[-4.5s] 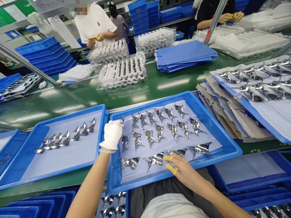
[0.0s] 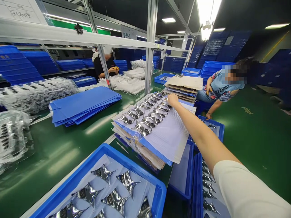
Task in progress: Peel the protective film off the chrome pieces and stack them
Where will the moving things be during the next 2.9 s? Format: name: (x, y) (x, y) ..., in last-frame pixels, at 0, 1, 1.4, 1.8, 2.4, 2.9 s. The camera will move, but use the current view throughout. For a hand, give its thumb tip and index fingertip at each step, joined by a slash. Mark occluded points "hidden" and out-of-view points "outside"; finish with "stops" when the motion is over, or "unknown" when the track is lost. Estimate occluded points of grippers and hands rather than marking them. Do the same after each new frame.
right hand: (165, 101)/(167, 98) outside outside unknown

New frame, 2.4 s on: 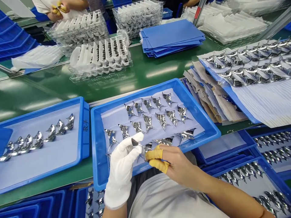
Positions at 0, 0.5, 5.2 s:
curved chrome piece: (141, 150) (147, 156) hidden
left hand: (138, 146)/(136, 136) (132, 142)/(137, 138) unknown
right hand: (151, 162)/(144, 161) (152, 158)/(155, 163) unknown

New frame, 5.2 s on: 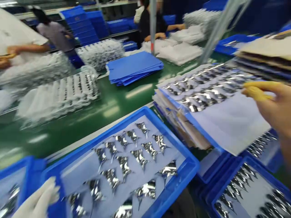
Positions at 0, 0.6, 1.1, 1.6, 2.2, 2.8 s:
curved chrome piece: (101, 156) (100, 153) (114, 205) outside outside outside

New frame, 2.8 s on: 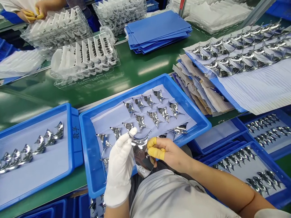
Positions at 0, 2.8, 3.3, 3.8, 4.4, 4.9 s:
curved chrome piece: (142, 153) (141, 157) (139, 162) (133, 159) (97, 125) (98, 122)
left hand: (130, 141)/(129, 132) (136, 162)/(127, 150) (127, 147)/(126, 138) unknown
right hand: (145, 151)/(149, 154) (146, 159)/(145, 161) (144, 163)/(149, 165) (139, 149)/(139, 149) (149, 145)/(145, 145) (150, 145)/(144, 145)

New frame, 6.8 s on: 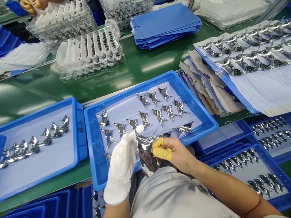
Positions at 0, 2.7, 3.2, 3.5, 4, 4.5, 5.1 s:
curved chrome piece: (147, 151) (147, 155) (146, 153) (145, 156) (145, 159) (149, 152) (146, 153)
right hand: (150, 153)/(155, 156) (151, 145)/(156, 152) (151, 149)/(155, 154) (149, 154)/(154, 157) (145, 166)/(151, 164) (153, 157)/(156, 160) (150, 152)/(153, 157)

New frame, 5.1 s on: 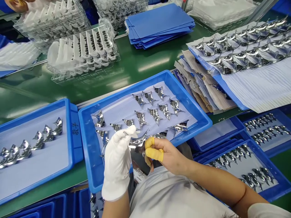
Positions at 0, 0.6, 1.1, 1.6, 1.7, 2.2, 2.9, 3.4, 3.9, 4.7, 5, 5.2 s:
curved chrome piece: (140, 151) (110, 119) (109, 115) stops
curved chrome piece: (139, 100) (139, 100) (139, 100) (139, 100) (140, 98) (144, 129) (139, 144) (136, 144) (139, 151) (141, 156) (144, 156) (146, 155)
left hand: (127, 135)/(129, 130) (104, 111)/(102, 113) (108, 106)/(104, 110) (146, 106)/(141, 105) (144, 105)/(141, 104) (133, 128)/(135, 132) (133, 132)/(134, 121) (128, 137)/(128, 130) (129, 138)/(130, 131) (133, 141)/(137, 147) (138, 143)/(141, 151) (141, 143)/(142, 151)
right hand: (144, 151)/(148, 156) (149, 135)/(146, 134) (151, 136)/(147, 136) (152, 136)/(146, 135) (152, 136)/(146, 135) (156, 129)/(150, 120) (144, 147)/(145, 149) (146, 155)/(148, 161) (146, 157)/(144, 162) (151, 155)/(145, 150) (160, 149)/(156, 137) (157, 148)/(152, 136)

